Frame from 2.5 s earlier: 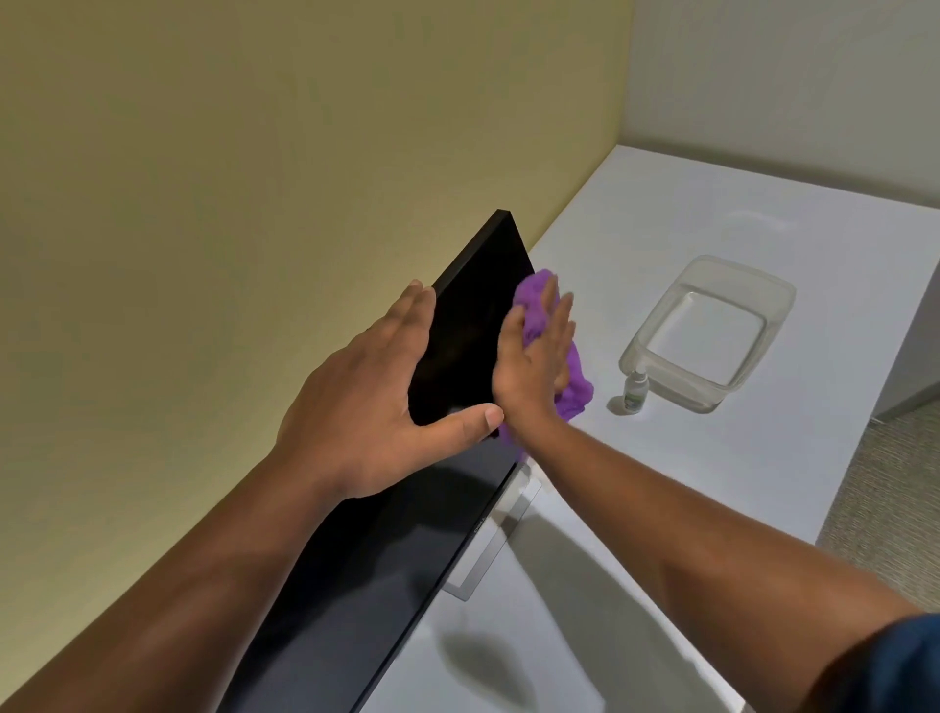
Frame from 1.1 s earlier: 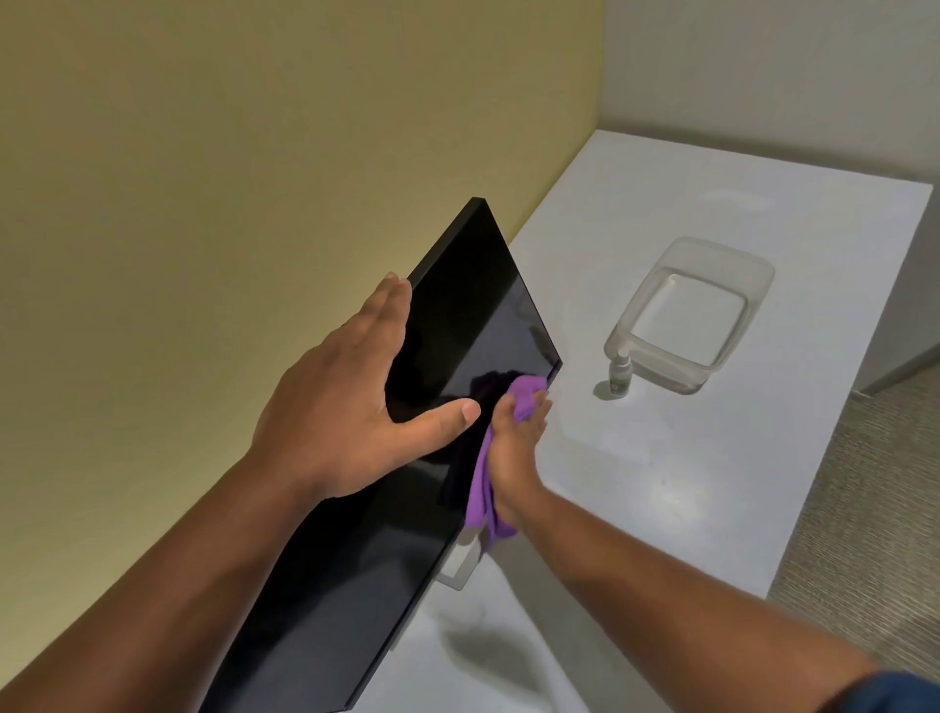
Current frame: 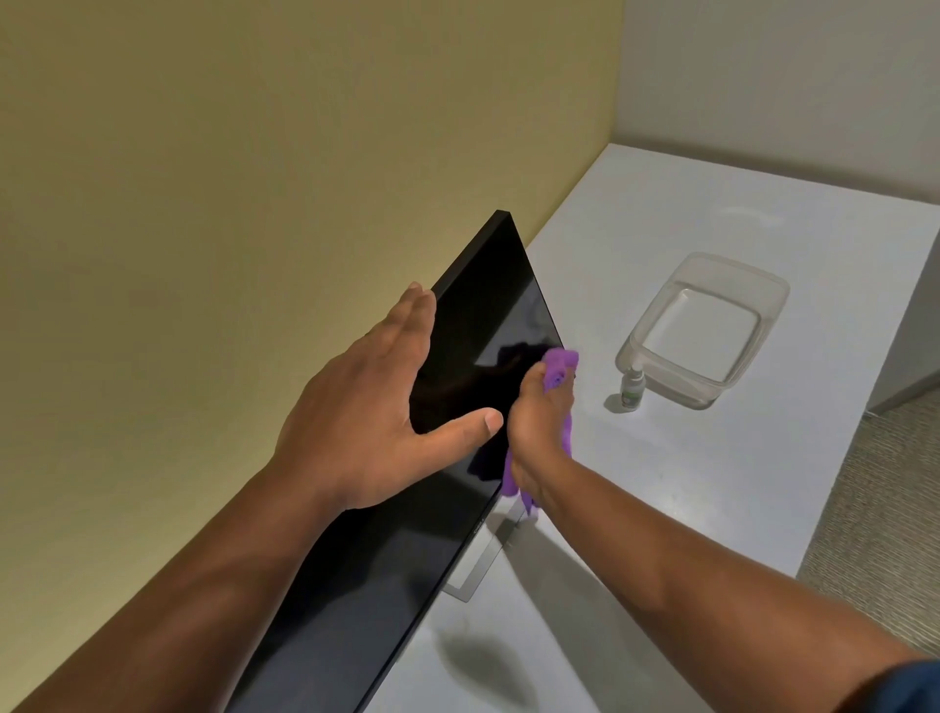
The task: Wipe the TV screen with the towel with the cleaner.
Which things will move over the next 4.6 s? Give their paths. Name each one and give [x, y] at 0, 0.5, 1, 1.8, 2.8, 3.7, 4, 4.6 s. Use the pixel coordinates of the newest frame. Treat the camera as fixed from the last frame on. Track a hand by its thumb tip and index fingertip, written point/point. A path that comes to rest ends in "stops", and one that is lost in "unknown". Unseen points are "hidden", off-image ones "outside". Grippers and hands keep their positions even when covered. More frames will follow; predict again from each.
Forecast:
purple towel: [549, 412] [555, 330] [536, 271] [505, 262] [296, 669] outside [400, 651] [510, 469]
left hand: [493, 419]/[433, 283] [497, 435]/[434, 286] [489, 425]/[434, 288] [351, 518]/[301, 401] outside/[76, 652] [240, 699]/[181, 573] [318, 636]/[243, 502] [462, 421]/[365, 347]
right hand: [534, 355]/[561, 357] [502, 291]/[554, 273] [450, 284]/[446, 240] [430, 291]/[430, 257] outside/[180, 685] [353, 661]/[401, 622] [418, 553]/[413, 543] [523, 377]/[511, 384]

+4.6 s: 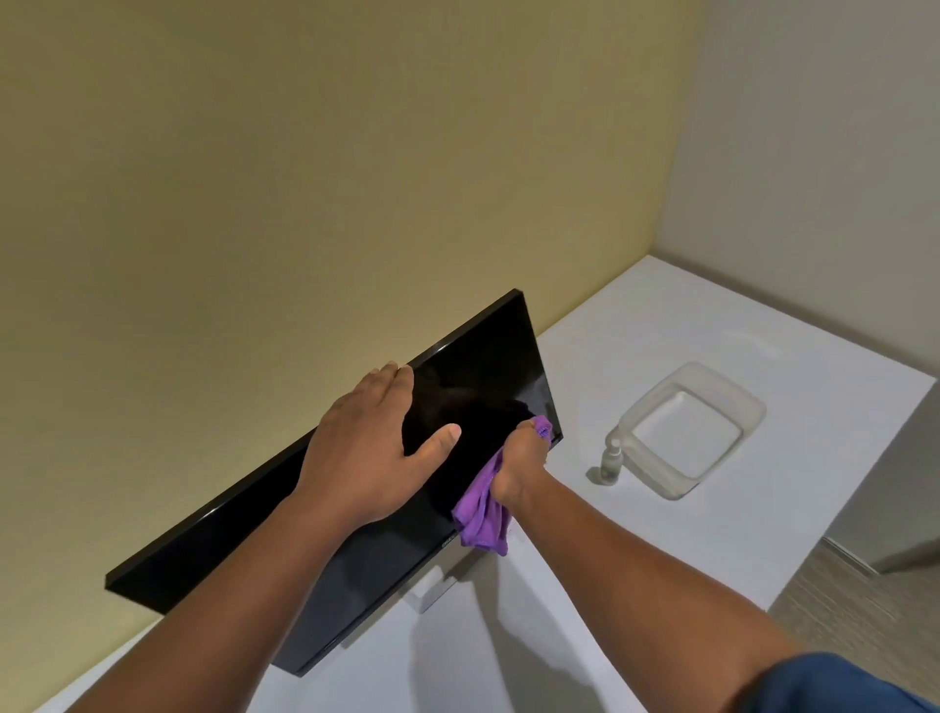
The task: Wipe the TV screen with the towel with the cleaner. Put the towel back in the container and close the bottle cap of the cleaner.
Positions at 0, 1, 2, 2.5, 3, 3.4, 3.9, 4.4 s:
purple towel: [489, 497] [382, 456] [636, 537] [806, 467] [700, 431] [662, 400] [694, 379] [725, 360]
left hand: [454, 423]/[403, 361] [294, 482]/[274, 381] [639, 496]/[428, 402] [765, 364]/[687, 337] [625, 327]/[612, 322] [596, 345]/[586, 345] [641, 374]/[605, 367] [680, 403]/[662, 366]
right hand: [518, 422]/[508, 427] [389, 307]/[342, 328] [592, 388]/[546, 379] [708, 350]/[663, 341] [704, 432]/[638, 437] [711, 415]/[647, 384] [728, 348]/[710, 315] [746, 352]/[717, 335]

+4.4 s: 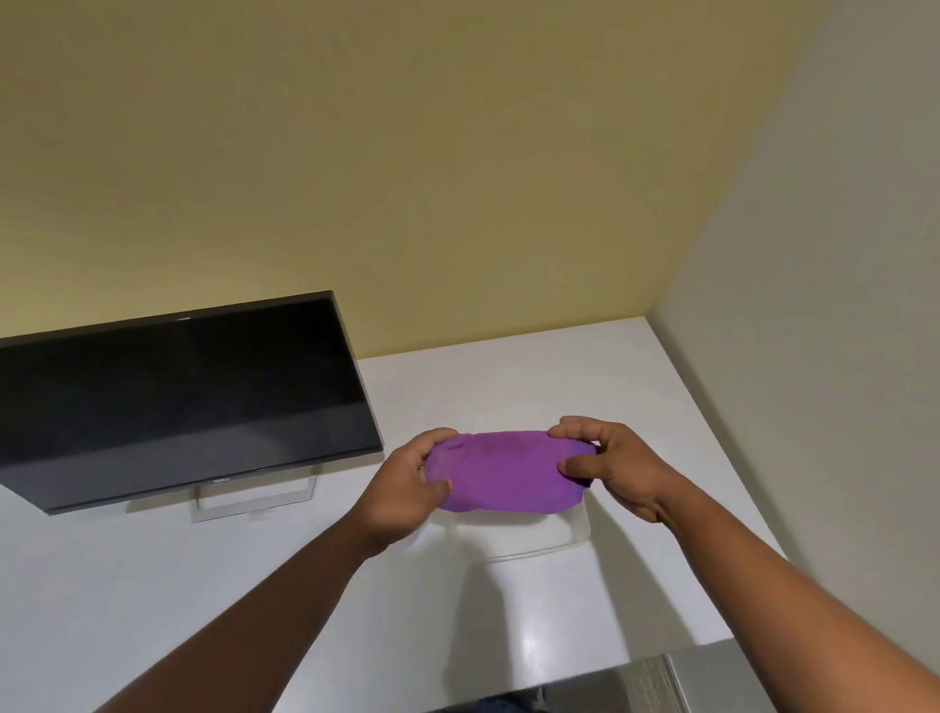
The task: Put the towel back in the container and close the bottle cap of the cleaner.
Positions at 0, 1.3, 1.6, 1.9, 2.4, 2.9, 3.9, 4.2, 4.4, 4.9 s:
purple towel: [508, 472] [516, 525] [516, 522] [523, 524] stops
small cleaner spray bottle: [419, 499] [419, 499] [419, 499] [419, 499] [419, 499] [419, 499] [419, 499] [419, 499] [421, 494] [383, 508]
left hand: [448, 487]/[458, 442] [465, 542]/[472, 517] [491, 528]/[475, 508] [514, 557]/[507, 508] [506, 554]/[504, 507] [508, 555]/[504, 510] [339, 557]/[340, 538] [271, 553]/[267, 533] [246, 546]/[243, 523] [257, 518]/[257, 510]
right hand: [562, 475]/[549, 441] [573, 524]/[559, 526] [541, 516]/[558, 525] [562, 550]/[539, 494] [565, 540]/[555, 521] [566, 539]/[557, 520] [414, 505]/[417, 467] [404, 500]/[413, 477] [399, 497]/[404, 492] [364, 503]/[361, 498]

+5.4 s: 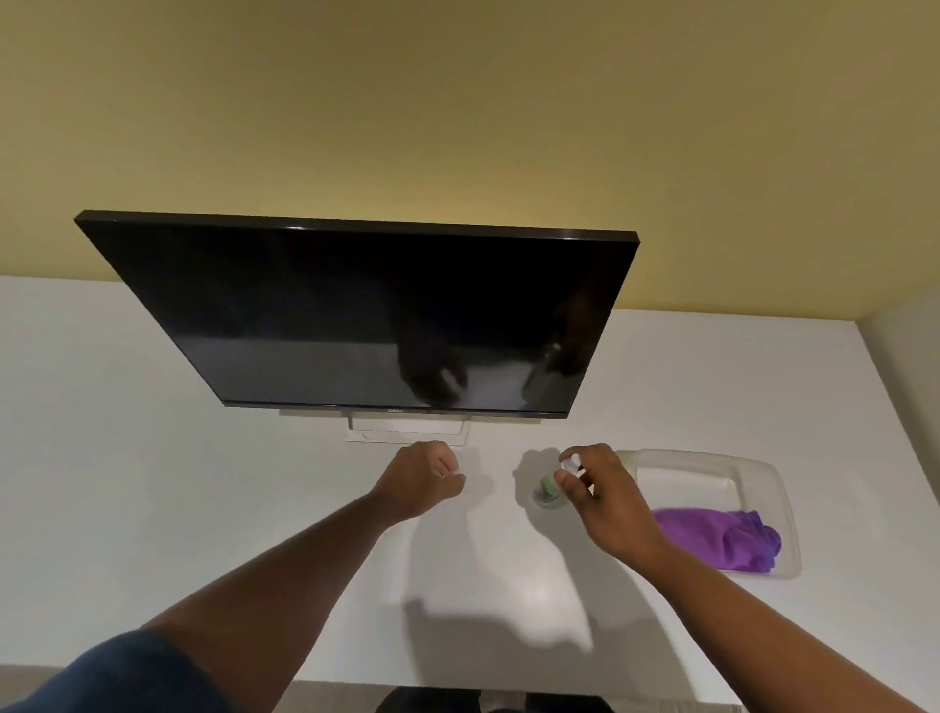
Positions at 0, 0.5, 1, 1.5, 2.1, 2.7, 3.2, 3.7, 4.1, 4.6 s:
small cleaner spray bottle: [558, 481] [699, 488] outside outside outside outside [931, 453] [856, 470] [792, 475] [728, 467]
small clear bottle cap: [448, 469] [663, 404] outside outside outside outside outside [904, 428] [803, 456] [736, 462]
left hand: [463, 478]/[454, 480] [671, 414]/[678, 396] outside outside outside/[929, 311] outside outside [845, 483]/[857, 451] [788, 493]/[795, 468] [732, 479]/[720, 456]
right hand: [563, 474]/[561, 477] [718, 440]/[681, 416] outside outside [916, 427]/outside outside outside [883, 460]/[898, 442] [804, 477]/[810, 465] [748, 470]/[745, 472]

